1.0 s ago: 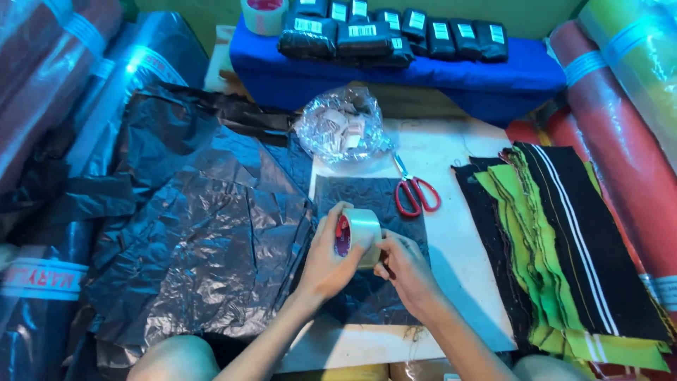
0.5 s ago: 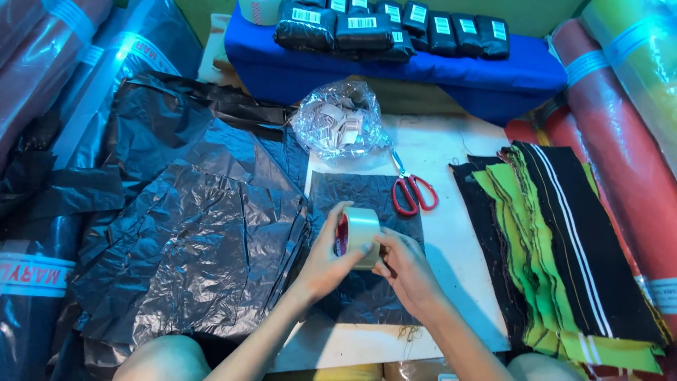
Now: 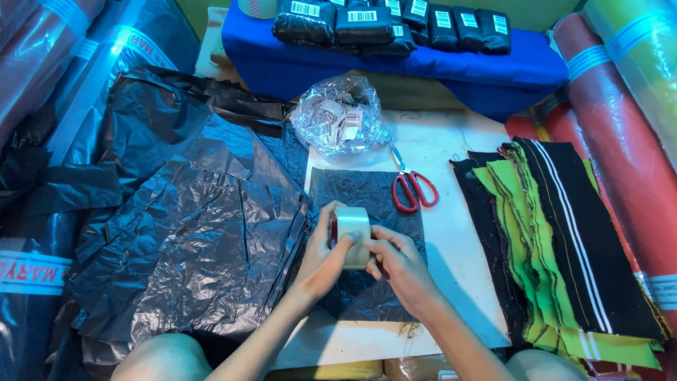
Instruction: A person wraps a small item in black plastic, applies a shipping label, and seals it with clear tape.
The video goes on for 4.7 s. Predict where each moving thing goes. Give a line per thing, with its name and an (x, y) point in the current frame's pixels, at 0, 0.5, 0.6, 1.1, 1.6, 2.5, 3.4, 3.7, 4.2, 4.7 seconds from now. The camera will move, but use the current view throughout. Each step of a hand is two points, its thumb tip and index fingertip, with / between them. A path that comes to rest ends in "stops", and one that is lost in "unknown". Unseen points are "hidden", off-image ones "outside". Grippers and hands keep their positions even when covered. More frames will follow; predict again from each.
roll of clear tape with red core: (350, 236) (354, 235) (356, 235) (353, 230) (351, 225) stops
left hand: (349, 240)/(343, 203) (361, 230)/(350, 194) (364, 235)/(351, 194) (372, 252)/(348, 198) (371, 250)/(344, 189) (375, 249)/(347, 182) (371, 244)/(342, 182) (372, 243)/(341, 181) (369, 238)/(333, 195) (371, 238)/(336, 198)
right hand: (370, 241)/(353, 236) (375, 230)/(361, 223) (377, 227)/(360, 224) (376, 231)/(363, 221) (375, 235)/(361, 221) (378, 237)/(357, 220) (376, 229)/(365, 212) (378, 229)/(362, 210) (377, 224)/(371, 208) (382, 217)/(376, 212)

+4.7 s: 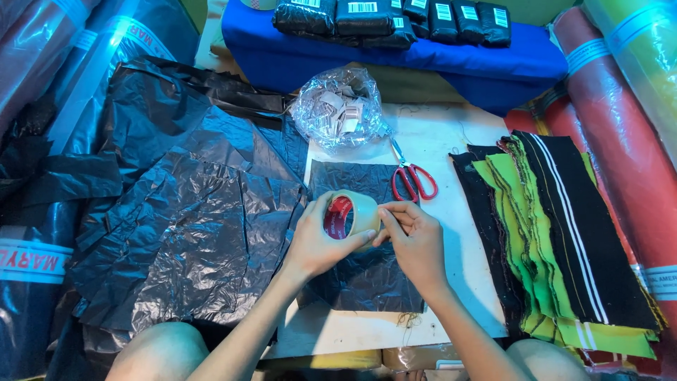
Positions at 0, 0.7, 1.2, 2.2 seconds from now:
right hand: (384, 212)/(378, 207) (383, 217)/(373, 224) (382, 211)/(378, 203) (380, 215)/(370, 220)

